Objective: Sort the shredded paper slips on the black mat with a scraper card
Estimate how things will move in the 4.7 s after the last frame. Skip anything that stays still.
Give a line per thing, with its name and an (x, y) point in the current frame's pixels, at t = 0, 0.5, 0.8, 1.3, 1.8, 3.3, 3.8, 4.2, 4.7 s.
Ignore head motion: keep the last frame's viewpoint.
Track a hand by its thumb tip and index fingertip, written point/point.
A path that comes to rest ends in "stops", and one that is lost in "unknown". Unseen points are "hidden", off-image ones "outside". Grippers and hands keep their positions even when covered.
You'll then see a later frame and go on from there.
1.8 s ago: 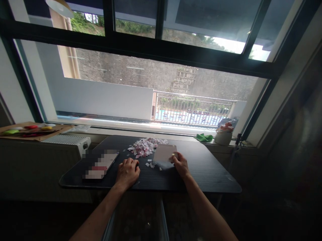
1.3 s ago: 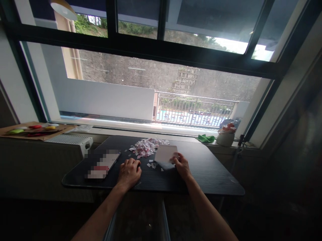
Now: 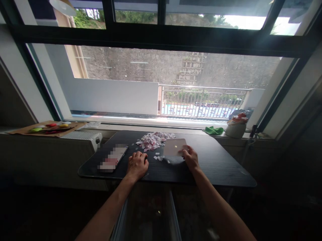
pale plastic scraper card: (175, 149) (171, 151) (170, 151) (164, 143) (167, 145) (187, 151) (179, 151) (194, 152) (192, 154)
small white paper slip: hidden hidden hidden hidden hidden (179, 165) (179, 165) (180, 165) (182, 171)
right hand: (183, 150)/(181, 146) (181, 151)/(178, 148) (180, 151)/(178, 148) (173, 146)/(171, 142) (176, 148)/(175, 144) (196, 152)/(193, 148) (187, 152)/(185, 148) (202, 154)/(199, 150) (201, 156)/(198, 152)

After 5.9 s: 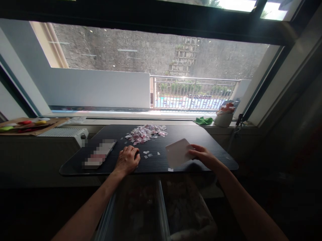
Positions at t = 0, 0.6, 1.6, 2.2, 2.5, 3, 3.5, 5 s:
pale plastic scraper card: (179, 153) (173, 148) (181, 156) (165, 143) (163, 142) (157, 143) (160, 138) (186, 152)
small white paper slip: hidden hidden hidden hidden hidden (146, 155) (152, 150) (175, 165)
left hand: (138, 154)/(139, 153) (138, 154)/(139, 152) (170, 173)/(171, 174) (136, 155)/(139, 155) (137, 157)/(139, 157) (138, 157)/(139, 158) (138, 158)/(140, 158) (154, 160)/(157, 157)
right hand: (188, 151)/(185, 147) (182, 147)/(179, 143) (191, 155)/(188, 150) (174, 145)/(172, 141) (170, 145)/(169, 141) (166, 143)/(163, 140) (167, 140)/(165, 136) (195, 153)/(193, 149)

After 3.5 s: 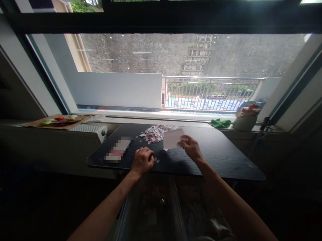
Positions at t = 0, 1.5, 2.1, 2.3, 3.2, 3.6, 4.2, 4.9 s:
pale plastic scraper card: (174, 139) (202, 155) (201, 160) (202, 158) (171, 148) (173, 146) (177, 145) (170, 152)
small white paper slip: (166, 149) (189, 168) (189, 175) hidden hidden hidden hidden hidden
left hand: (152, 156)/(154, 156) (169, 160)/(171, 157) (186, 175)/(190, 176) (185, 176)/(189, 177) (154, 156)/(152, 154) (153, 154)/(151, 154) (149, 152)/(151, 153) (150, 153)/(152, 153)
right hand: (181, 141)/(179, 137) (212, 157)/(210, 152) (212, 161)/(209, 155) (213, 160)/(211, 155) (180, 150)/(178, 147) (182, 149)/(181, 145) (185, 148)/(184, 145) (181, 151)/(178, 148)

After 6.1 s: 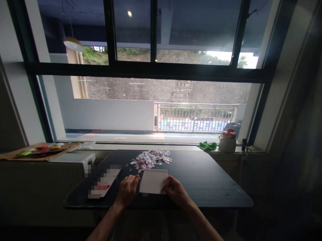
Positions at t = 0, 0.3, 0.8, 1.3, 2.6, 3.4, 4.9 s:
pale plastic scraper card: (154, 181) (152, 185) (152, 185) (157, 178) (153, 185) (161, 176) (160, 188)
right hand: (165, 188)/(165, 185) (164, 190)/(163, 188) (164, 191)/(163, 189) (165, 185)/(165, 184) (164, 190)/(164, 188) (172, 184)/(172, 184) (172, 193)/(171, 191)

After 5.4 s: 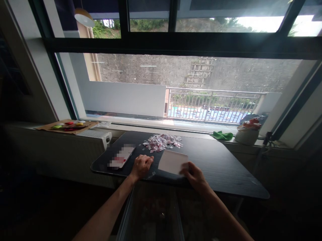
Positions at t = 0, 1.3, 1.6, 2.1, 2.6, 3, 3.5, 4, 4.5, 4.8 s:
pale plastic scraper card: (173, 162) (168, 170) (168, 170) (168, 172) (168, 174) (169, 168) (167, 165) (180, 148) (171, 147) (167, 145)
left hand: (152, 157)/(152, 164) (153, 159)/(153, 166) (153, 163)/(154, 167) (152, 168)/(155, 167) (152, 168)/(155, 165) (152, 166)/(154, 165) (150, 163)/(153, 164) (151, 163)/(153, 163) (150, 162)/(151, 163) (149, 162)/(150, 163)

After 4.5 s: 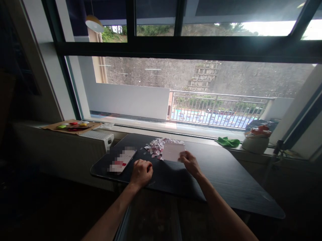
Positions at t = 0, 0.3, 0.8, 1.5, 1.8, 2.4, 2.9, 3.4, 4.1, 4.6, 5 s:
pale plastic scraper card: (174, 152) (170, 150) (175, 154) (184, 158) (187, 165) (184, 173) (180, 179) (174, 161) (177, 153) (173, 153) (178, 151)
right hand: (181, 155)/(180, 154) (177, 154)/(176, 153) (185, 158)/(182, 157) (194, 162)/(192, 162) (199, 169)/(196, 169) (194, 178)/(192, 177) (192, 181)/(189, 180) (184, 167)/(182, 166) (186, 158)/(184, 157) (182, 158)/(180, 157) (186, 156)/(183, 155)

